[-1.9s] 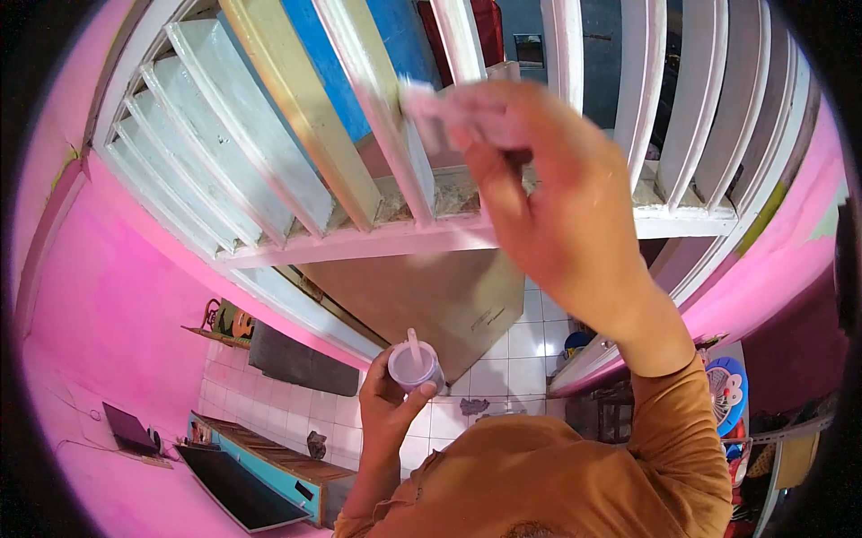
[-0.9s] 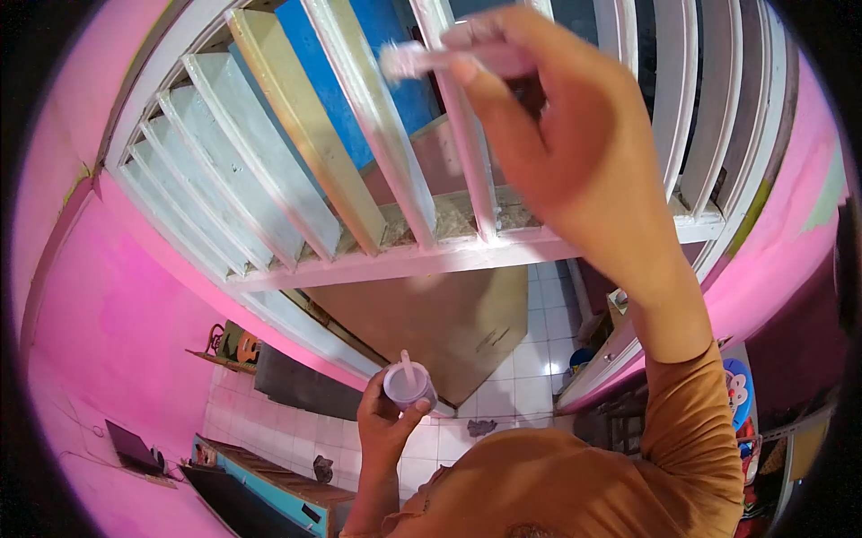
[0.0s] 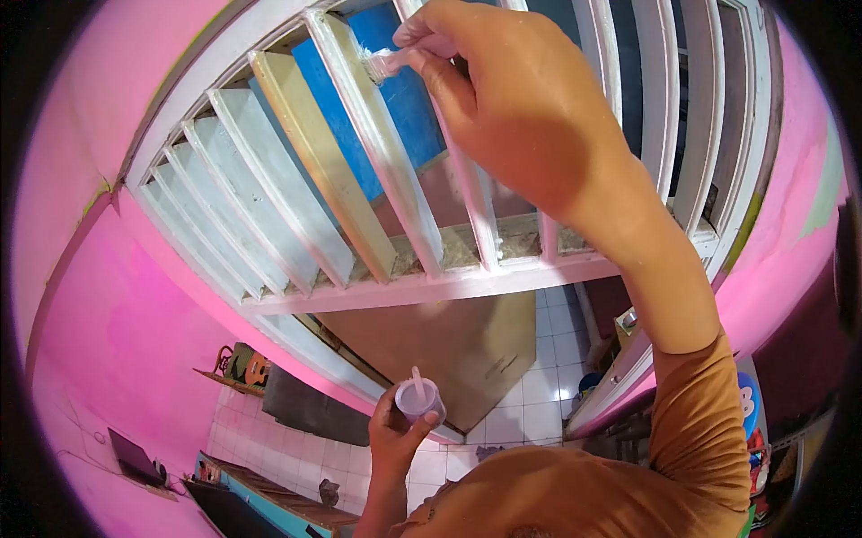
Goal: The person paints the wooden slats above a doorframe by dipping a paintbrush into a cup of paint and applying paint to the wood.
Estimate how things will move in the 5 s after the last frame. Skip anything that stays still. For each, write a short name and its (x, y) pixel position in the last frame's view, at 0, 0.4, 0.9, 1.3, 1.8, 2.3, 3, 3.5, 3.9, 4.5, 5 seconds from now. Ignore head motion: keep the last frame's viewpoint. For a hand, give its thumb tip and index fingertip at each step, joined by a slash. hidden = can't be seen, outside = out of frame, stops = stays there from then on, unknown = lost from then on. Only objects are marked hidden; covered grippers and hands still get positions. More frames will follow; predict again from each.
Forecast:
paint-covered paintbrush: (411, 56) (412, 62) (384, 11) (373, 2) (418, 52) (440, 105) (459, 90) (476, 181) (473, 201) (439, 101) (406, 20)
left hand: (436, 414)/(410, 383) (436, 412)/(410, 382) (436, 412)/(414, 382) (436, 416)/(411, 385) (438, 416)/(412, 385) (443, 417)/(417, 386) stops
right hand: (435, 31)/(451, 55) (449, 40)/(450, 51) (432, 10)/(424, 10) (439, 12)/(424, 8) (473, 66)/(459, 49) (475, 109)/(469, 93) (510, 95)/(504, 90) (500, 175)/(497, 171) (504, 186)/(497, 188) (465, 100)/(461, 91) (453, 28)/(450, 30)

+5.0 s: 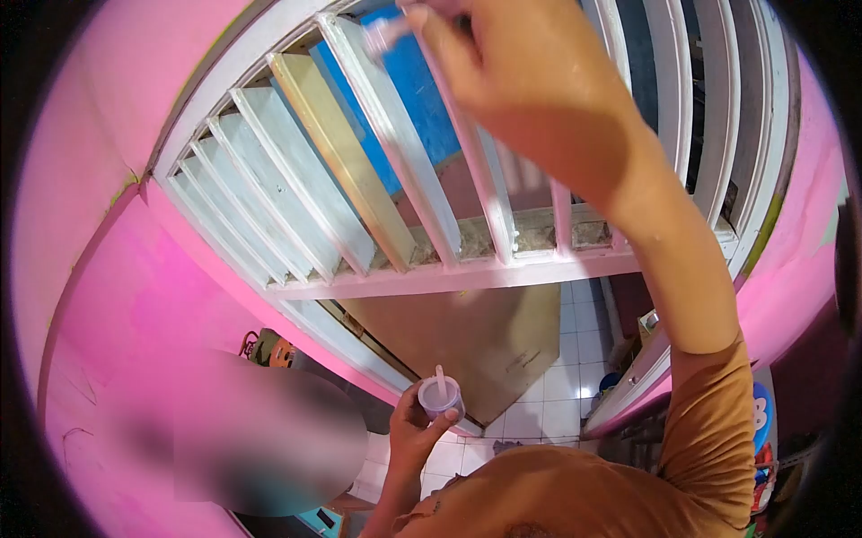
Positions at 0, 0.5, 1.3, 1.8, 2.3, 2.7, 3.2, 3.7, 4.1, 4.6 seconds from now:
paint-covered paintbrush: (404, 24) (405, 15) (351, 25) (433, 139) (459, 242) (431, 197) (415, 185) (402, 175) (502, 275) (462, 350)
small paint cup with stir stick: (440, 399) (441, 397) (435, 399) (433, 397) (435, 396) (433, 396) (432, 396) (435, 395) (437, 384) (442, 375)
left hand: (455, 411)/(433, 381) (456, 408)/(433, 378) (449, 410)/(428, 381) (449, 409)/(428, 380) (449, 411)/(428, 380) (445, 410)/(427, 380) (446, 408)/(428, 381) (447, 408)/(428, 380) (451, 401)/(426, 370) (456, 394)/(432, 356)
right hand: (448, 30)/(448, 31) outside/(452, 3) (373, 20)/outside (464, 144)/(465, 111) (513, 241)/(512, 213) (457, 205)/(464, 181) (442, 187)/(446, 170) (448, 200)/(439, 171) (552, 301)/(549, 271) (487, 343)/(484, 327)

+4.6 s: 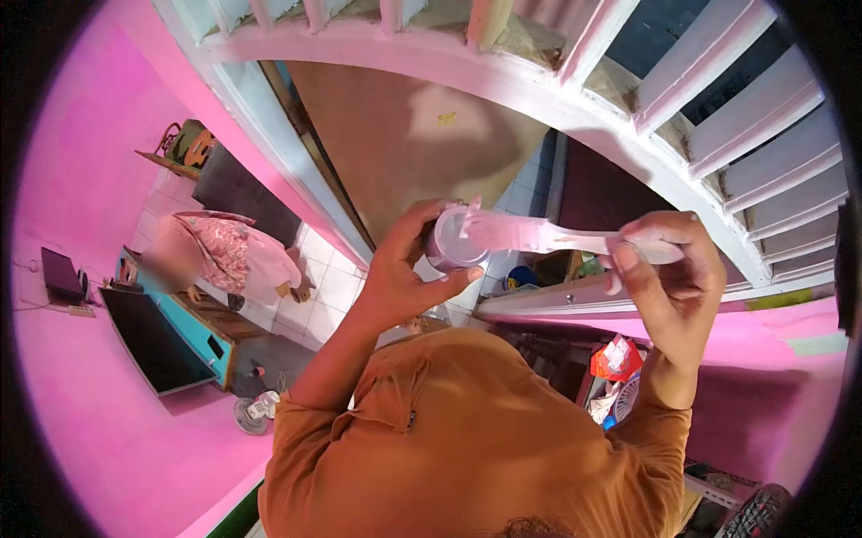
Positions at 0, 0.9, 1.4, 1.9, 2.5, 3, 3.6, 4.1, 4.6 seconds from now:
paint-covered paintbrush: (568, 239) (545, 212) (544, 216) (566, 192) (664, 62) outside hidden hidden outside
small paint cup with stir stick: (459, 239) (457, 233) (461, 229) (451, 211) (477, 103) (454, 97) (420, 225) (417, 254) (412, 255)
left hand: (472, 275)/(451, 204) (471, 272)/(449, 199) (480, 266)/(454, 190) (474, 255)/(440, 166) (531, 149)/(470, 46) (501, 133)/(446, 50) (446, 260)/(411, 181) (439, 290)/(412, 216) (430, 288)/(405, 218)
right hand: (620, 252)/(632, 229) (593, 210)/(600, 193) (587, 211)/(595, 190) (637, 183)/(641, 162) (760, 104)/(750, 74) (748, 35)/(739, 11) unknown

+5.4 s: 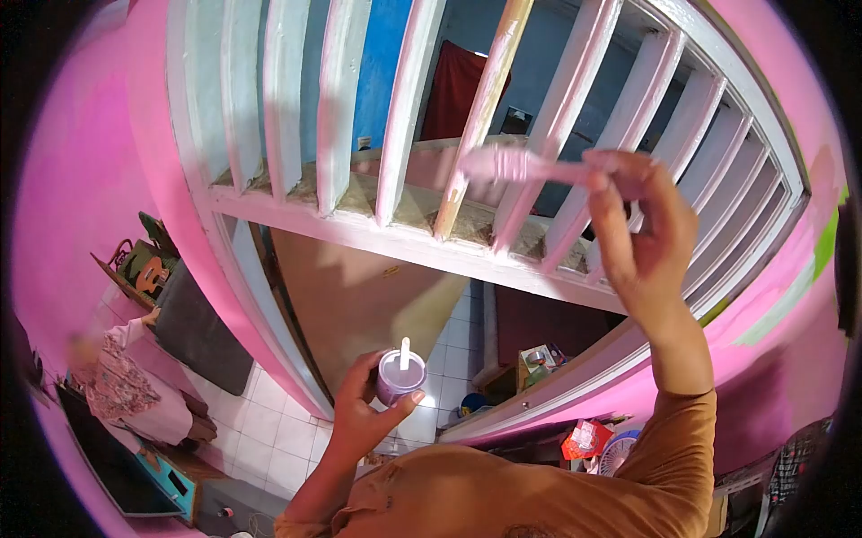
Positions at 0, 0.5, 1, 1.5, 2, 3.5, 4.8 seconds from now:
paint-covered paintbrush: (555, 171) (516, 218) (513, 197) (503, 211) (440, 238) (483, 115) outside
small paint cup with stir stick: (400, 378) (393, 382) (392, 386) (390, 388) (391, 386) (404, 387) (416, 387)
left hand: (417, 397)/(393, 354) (410, 400)/(382, 356) (409, 404)/(381, 361) (407, 406)/(382, 363) (408, 404)/(384, 362) (420, 406)/(399, 364) (435, 406)/(414, 365)
right hand: (596, 179)/(599, 154) (546, 236)/(548, 219) (554, 243)/(545, 224) (551, 241)/(537, 226) (485, 235)/(461, 227) (513, 95)/(494, 73) (664, 31)/(669, 14)

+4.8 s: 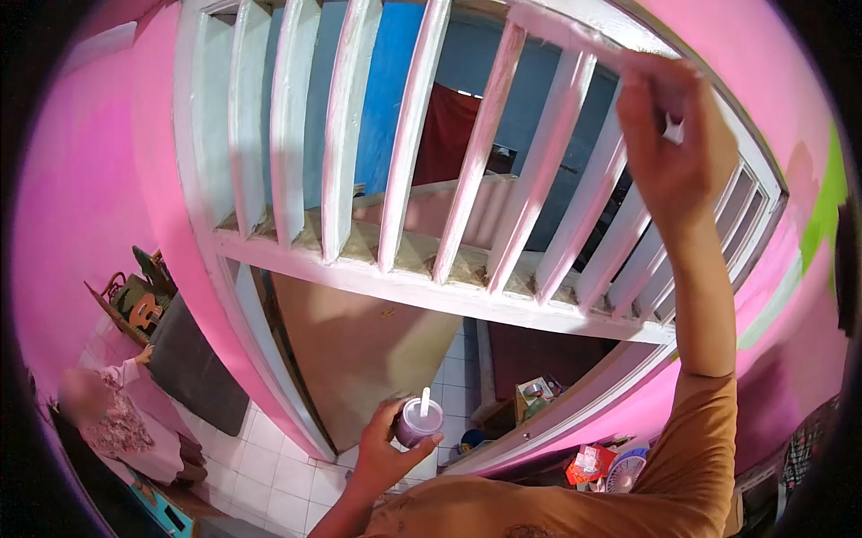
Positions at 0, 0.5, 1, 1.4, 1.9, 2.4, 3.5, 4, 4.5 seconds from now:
paint-covered paintbrush: (595, 47) (572, 104) (594, 95) (547, 268) (533, 247) (563, 237) (533, 250) (546, 211) (546, 224)
right hand: (634, 77)/(638, 63) (594, 147)/(608, 123) (611, 139)/(630, 117) (574, 286)/(584, 271) (563, 263)/(563, 251) (582, 254)/(587, 237) (536, 275)/(547, 257) (548, 245)/(559, 226) (550, 250)/(559, 228)

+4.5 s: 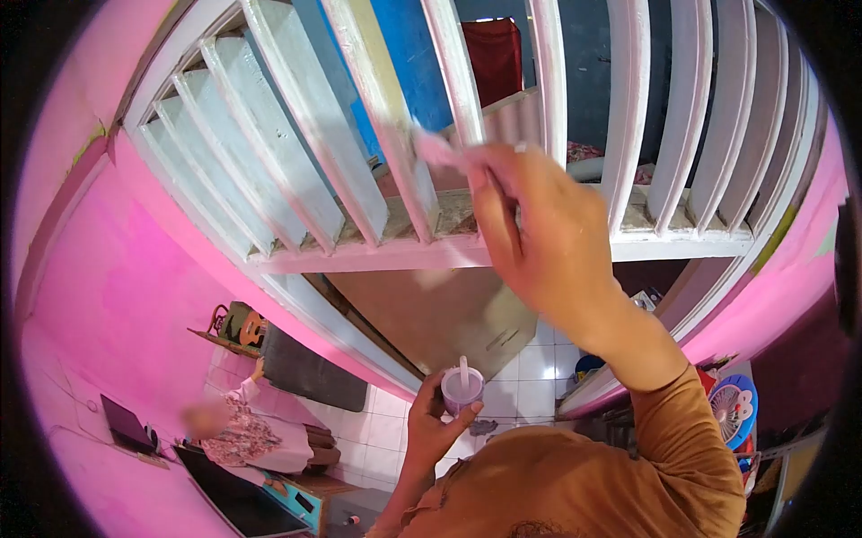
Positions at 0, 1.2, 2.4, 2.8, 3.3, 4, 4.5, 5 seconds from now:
paint-covered paintbrush: (461, 159) (473, 202) (464, 225) (467, 228) (443, 112) (472, 137) (438, 82) (422, 2)
right hand: (485, 187)/(479, 158) (502, 220)/(497, 202) (480, 245)/(479, 223) (490, 242)/(482, 221) (465, 142)/(464, 125) (506, 164)/(498, 131) (479, 103)/(470, 69) (469, 4)/outside

